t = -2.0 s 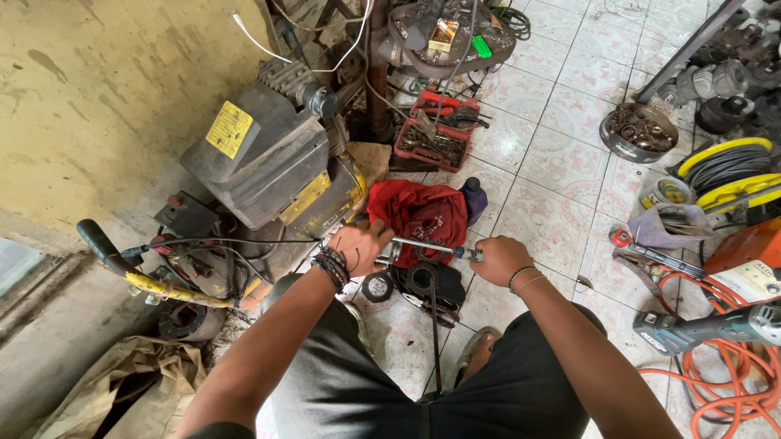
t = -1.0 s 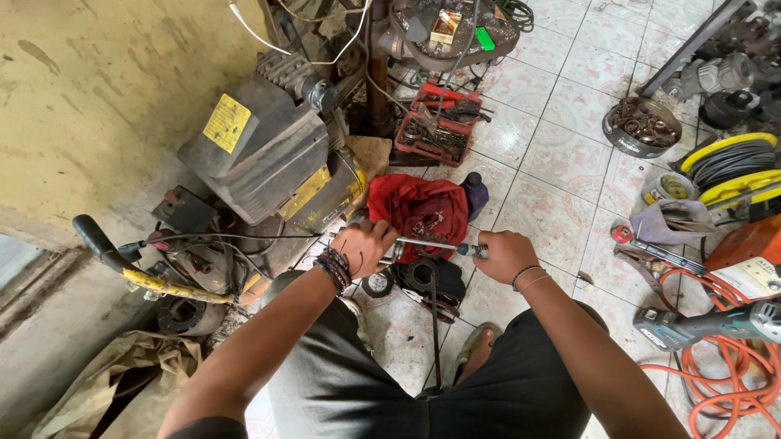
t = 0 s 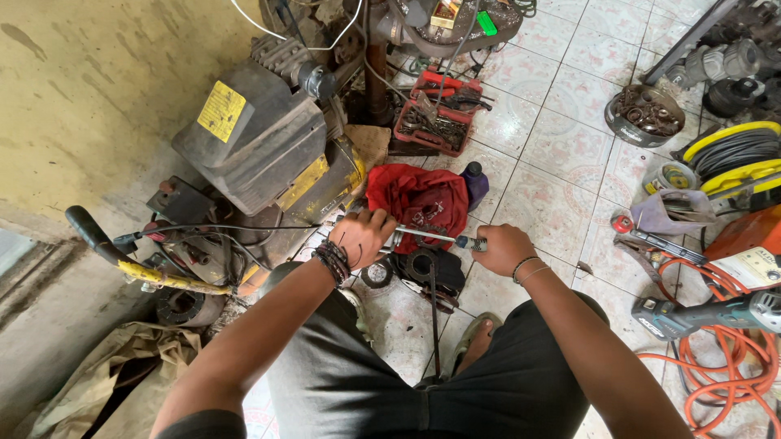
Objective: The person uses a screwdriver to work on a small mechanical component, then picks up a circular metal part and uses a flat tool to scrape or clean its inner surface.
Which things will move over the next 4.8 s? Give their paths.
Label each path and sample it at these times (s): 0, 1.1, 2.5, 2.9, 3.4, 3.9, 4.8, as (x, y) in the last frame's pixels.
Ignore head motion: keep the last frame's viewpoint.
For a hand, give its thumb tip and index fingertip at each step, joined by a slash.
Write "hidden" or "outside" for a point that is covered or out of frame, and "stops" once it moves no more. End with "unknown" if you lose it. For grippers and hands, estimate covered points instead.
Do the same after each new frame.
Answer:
long screwdriver with dark handle: (456, 240) (469, 218) (452, 238) (452, 237) (448, 240) (444, 246) (445, 248)
small metal carburetor: (387, 238) (382, 203) (376, 220) (380, 226) (376, 229) stops
left hand: (382, 253)/(389, 223) (391, 223)/(375, 188) (391, 236)/(377, 214) (393, 247)/(380, 219) (388, 248)/(378, 221) (381, 249)/(373, 220) (381, 248)/(374, 221)
right hand: (471, 254)/(482, 248) (488, 231)/(504, 227) (478, 243)/(487, 235) (484, 235)/(489, 224) (472, 247)/(476, 235) (463, 250)/(466, 240) (466, 254)/(470, 245)

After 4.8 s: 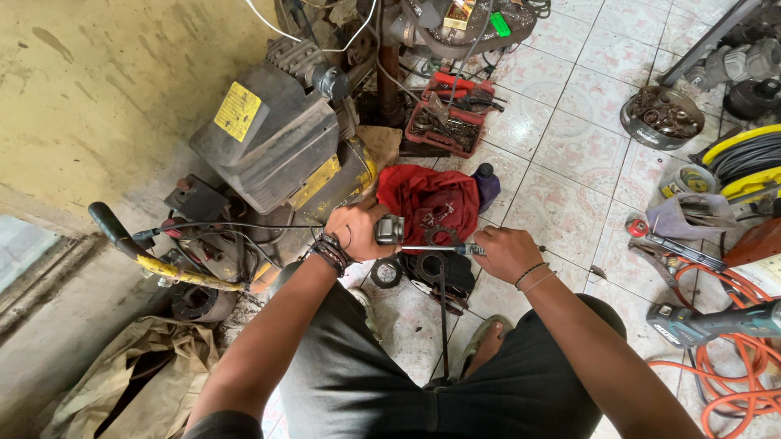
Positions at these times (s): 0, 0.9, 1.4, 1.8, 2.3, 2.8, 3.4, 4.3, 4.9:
long screwdriver with dark handle: (456, 249) (458, 254) (455, 249) (457, 253) (457, 254) (457, 256) (457, 256) (469, 236) (467, 219)
small metal carburetor: (388, 230) (391, 234) (389, 233) (392, 235) (393, 236) (393, 236) (392, 237) (391, 216) (392, 212)
left hand: (392, 248)/(385, 221) (395, 253)/(390, 224) (395, 251)/(387, 224) (398, 254)/(392, 223) (399, 256)/(394, 224) (399, 256)/(393, 224) (398, 255)/(393, 224) (400, 235)/(387, 203) (400, 232)/(385, 193)
right hand: (477, 255)/(481, 246) (476, 262)/(482, 255) (471, 258)/(479, 245) (472, 263)/(483, 253) (473, 265)/(485, 258) (473, 267)/(487, 260) (472, 268)/(487, 261) (484, 244)/(497, 240) (481, 229)/(495, 229)

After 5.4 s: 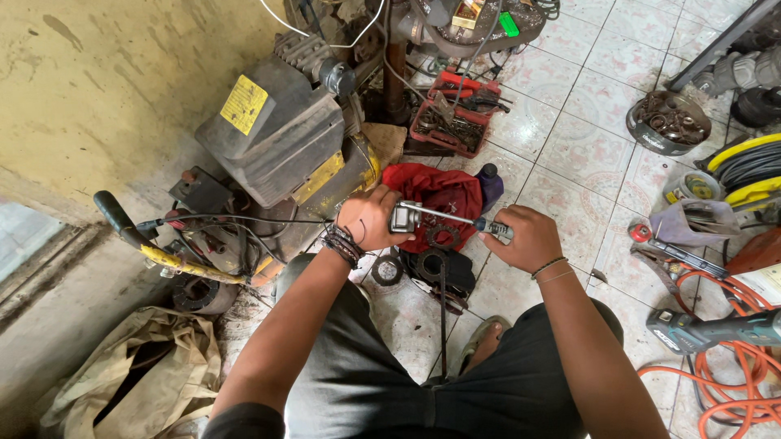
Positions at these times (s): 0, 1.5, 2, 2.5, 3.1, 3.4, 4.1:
long screwdriver with dark handle: (469, 221) (466, 234) (464, 239) (463, 224) (467, 236) stops
small metal carburetor: (402, 218) (399, 238) (398, 240) (398, 221) (386, 206) (385, 209) (389, 213)
left hand: (408, 239)/(399, 199) (404, 257)/(395, 223) (404, 263)/(393, 228) (404, 241)/(390, 211) (404, 212)/(383, 196) (402, 220)/(382, 199) (403, 232)/(386, 206)
right hand: (484, 233)/(500, 231) (478, 246)/(493, 235) (478, 253)/(494, 248) (473, 236)/(488, 231) (478, 246)/(497, 250) stops

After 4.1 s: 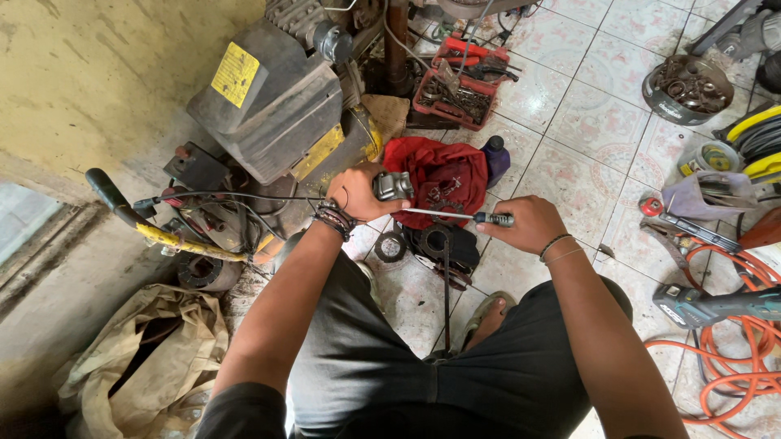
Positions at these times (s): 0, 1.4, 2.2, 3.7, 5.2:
long screwdriver with dark handle: (470, 217) (467, 216) (468, 215) (465, 224) (484, 238)
small metal carburetor: (390, 188) (387, 191) (391, 193) (394, 203) (421, 172)
left hand: (406, 207)/(387, 180) (402, 209)/(384, 187) (403, 210)/(386, 190) (405, 226)/(389, 195) (439, 178)/(408, 176)
right hand: (480, 225)/(501, 230) (482, 227)/(494, 217) (484, 227)/(494, 216) (475, 235)/(484, 221) (474, 245)/(482, 258)

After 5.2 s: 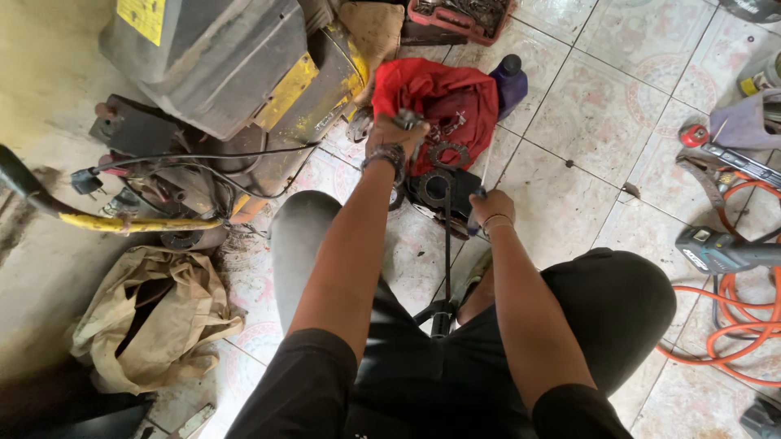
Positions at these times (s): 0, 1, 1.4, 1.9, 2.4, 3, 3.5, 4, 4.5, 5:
long screwdriver with dark handle: (482, 193) (459, 180) (456, 182) (444, 248) stops
small metal carburetor: (406, 122) (409, 168) (407, 167) (386, 243) stops
grooved clutch plate ring: (436, 188) (436, 188) (436, 188) (436, 188) (430, 197) (427, 163) (442, 72) (458, 14) (456, 63) (453, 74)
flat hacksaw blade: (448, 241) (448, 241) (448, 241) (441, 248) (444, 256) (459, 199) (511, 94) (537, 68) (511, 124) (517, 122)
left hand: (430, 125)/(393, 120) (419, 208)/(394, 207) (414, 211)/(393, 210) (414, 209)/(399, 201) (426, 204)/(405, 201) (426, 168)/(417, 166) (428, 72)/(421, 63) (422, 14)/outside (445, 93)/(444, 80) (434, 95)/(434, 75)
right hand: (471, 195)/(479, 209) (457, 217)/(459, 229) (456, 221)/(465, 224) (437, 224)/(442, 229) (443, 226)/(445, 227) (459, 178)/(461, 180) (517, 49)/(516, 51) (521, 13)/(515, 11) (504, 78)/(490, 83) (496, 92)/(490, 89)

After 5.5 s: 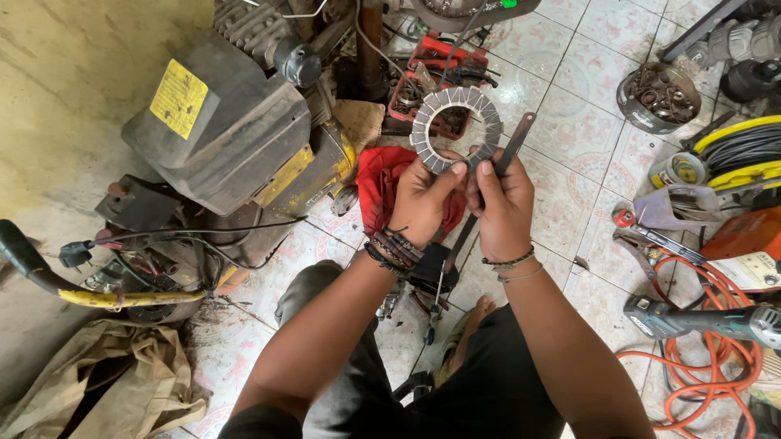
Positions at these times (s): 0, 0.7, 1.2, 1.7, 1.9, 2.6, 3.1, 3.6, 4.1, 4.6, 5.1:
grooved clutch plate ring: (456, 130) (414, 124) (433, 128) (457, 164) (466, 177) (444, 129) (422, 122) (422, 125) (417, 124) (418, 126) (429, 133)
flat hacksaw blade: (489, 191) (488, 174) (508, 170) (515, 171) (514, 176) (502, 174) (501, 158) (487, 163) (482, 162) stops
left hand: (474, 167)/(474, 160) (416, 157)/(414, 149) (422, 159)/(420, 151) (434, 181)/(440, 162) (441, 186)/(454, 164) (425, 152)/(427, 140) (399, 146)/(402, 133) (400, 147)/(402, 123) (394, 144)/(396, 113) (395, 147)/(399, 119) (405, 153)/(412, 125)
right hand: (486, 165)/(475, 158) (486, 163)/(471, 159) (500, 157)/(491, 142) (511, 153)/(500, 139) (502, 162)/(496, 152) (487, 159)/(490, 147) (501, 157)/(473, 163) (493, 161)/(467, 166) (486, 160)/(469, 163) stops

